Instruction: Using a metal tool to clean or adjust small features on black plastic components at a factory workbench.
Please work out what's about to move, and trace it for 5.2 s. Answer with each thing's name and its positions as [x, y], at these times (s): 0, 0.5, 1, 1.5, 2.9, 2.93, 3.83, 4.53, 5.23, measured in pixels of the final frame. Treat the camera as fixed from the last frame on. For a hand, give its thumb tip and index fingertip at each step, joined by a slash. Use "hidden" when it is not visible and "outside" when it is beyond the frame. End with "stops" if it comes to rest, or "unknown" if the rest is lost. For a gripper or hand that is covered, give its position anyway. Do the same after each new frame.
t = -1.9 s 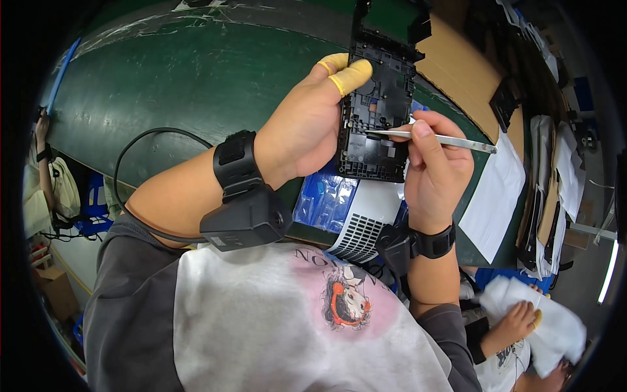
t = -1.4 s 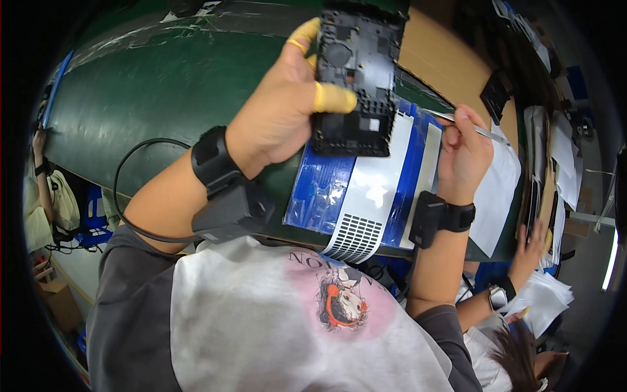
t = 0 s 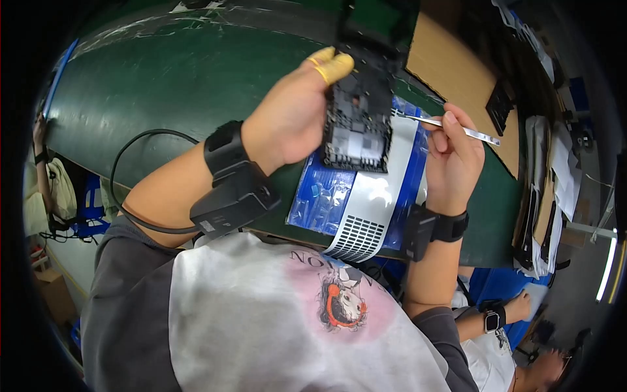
metal tweezers: [449, 126] [435, 134] [438, 135] [442, 131] [505, 153] [499, 146] [448, 129] [423, 147] [420, 148]
black plastic housing: [364, 88] [381, 115] [383, 116] [385, 111] outside outside outside hidden hidden
black plastic housing: [501, 106] [501, 106] [501, 106] [501, 106] [464, 53] [454, 42] [348, 83] [367, 111] [366, 113]
left hand: [349, 54]/[370, 55] [370, 78]/[387, 82] [377, 79]/[395, 81] [380, 76]/[390, 70] [448, 43]/[460, 39] [442, 37]/[455, 31] [325, 34]/[350, 48] [345, 60]/[368, 62] [344, 59]/[368, 66]
right hand: [451, 115]/[445, 103] [424, 121]/[422, 107] [426, 122]/[426, 109] [433, 117]/[432, 107] [513, 149]/[511, 142] [506, 142]/[504, 136] [437, 115]/[436, 110] [408, 136]/[405, 123] [406, 138]/[404, 122]

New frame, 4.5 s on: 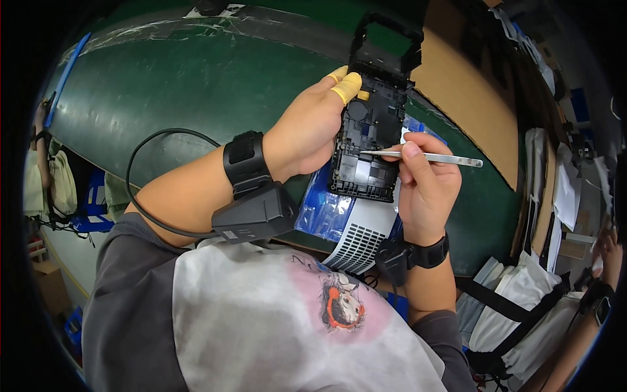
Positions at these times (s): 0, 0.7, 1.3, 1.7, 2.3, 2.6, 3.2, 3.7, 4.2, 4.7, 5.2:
metal tweezers: [423, 156] [421, 156] [429, 155] [456, 138] [447, 137] [465, 153] [431, 162] [431, 165] [481, 145] [474, 152] [491, 150]
black plastic housing: [373, 122] [372, 125] [381, 118] [368, 83] [358, 104] [383, 142] [390, 145] [389, 150] [411, 122] outside outside
black plastic housing: hidden hidden hidden hidden hidden hidden hidden hidden hidden [506, 119] [479, 107]
left hand: [356, 75]/[375, 77] [355, 74]/[375, 81] [376, 124]/[388, 84] [357, 98]/[369, 51] [340, 58]/[367, 68] [366, 88]/[389, 98] [374, 107]/[393, 104] [378, 114]/[391, 110] [386, 126]/[400, 94] [380, 10]/outside [475, 92]/[460, 81]
right hand: [410, 146]/[408, 134] [408, 148]/[407, 133] [417, 143]/[415, 132] [448, 127]/[447, 121] [434, 124]/[434, 118] [466, 142]/[457, 127] [424, 148]/[421, 136] [422, 154]/[419, 140] [482, 134]/[475, 123] [475, 140]/[470, 134] [507, 158]/[505, 149]

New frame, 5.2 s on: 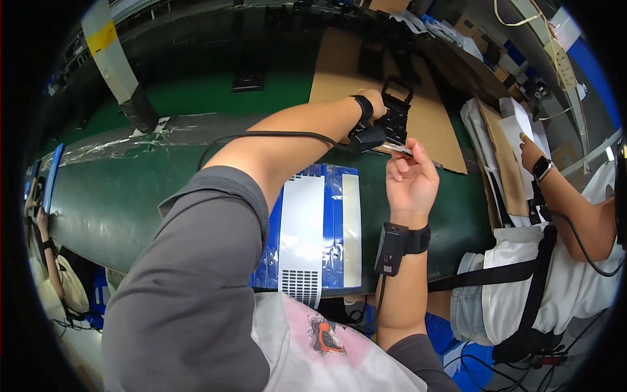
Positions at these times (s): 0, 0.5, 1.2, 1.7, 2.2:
metal tweezers: [400, 149] [440, 194] hidden hidden hidden
left hand: [387, 103]/[372, 101] [366, 126]/[366, 119] [253, 200]/[265, 179] [243, 237]/[260, 211] [362, 186]/[367, 171]
right hand: [420, 147]/[413, 140] [453, 192]/[438, 178] unknown

